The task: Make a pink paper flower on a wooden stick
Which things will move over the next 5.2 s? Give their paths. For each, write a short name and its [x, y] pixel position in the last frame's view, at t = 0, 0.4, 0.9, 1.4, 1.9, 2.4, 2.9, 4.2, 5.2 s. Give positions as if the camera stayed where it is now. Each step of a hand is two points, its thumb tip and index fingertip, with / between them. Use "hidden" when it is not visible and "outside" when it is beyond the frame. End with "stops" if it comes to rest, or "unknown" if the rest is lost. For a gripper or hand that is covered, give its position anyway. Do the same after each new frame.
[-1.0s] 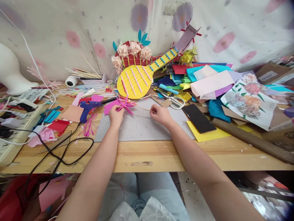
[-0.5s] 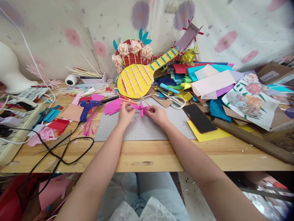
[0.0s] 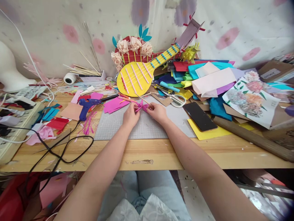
thin wooden stick: [144, 101] [137, 103] [138, 102] [137, 102] [138, 103] [138, 103] [139, 103] [139, 103] [143, 103]
left hand: [140, 112]/[138, 107] [140, 111]/[138, 104] [134, 116]/[137, 109] [131, 113]/[132, 107] [138, 111]/[141, 105] [138, 111]/[142, 105] [139, 109]/[143, 105] [137, 111]/[139, 102] [137, 105]/[136, 102]
right hand: [147, 107]/[149, 109] [142, 111]/[140, 106] [146, 110]/[143, 108] [144, 110]/[141, 107] [144, 112]/[141, 105] [144, 111]/[141, 105] [144, 110]/[143, 106] [145, 110]/[142, 105] [147, 112]/[145, 107]

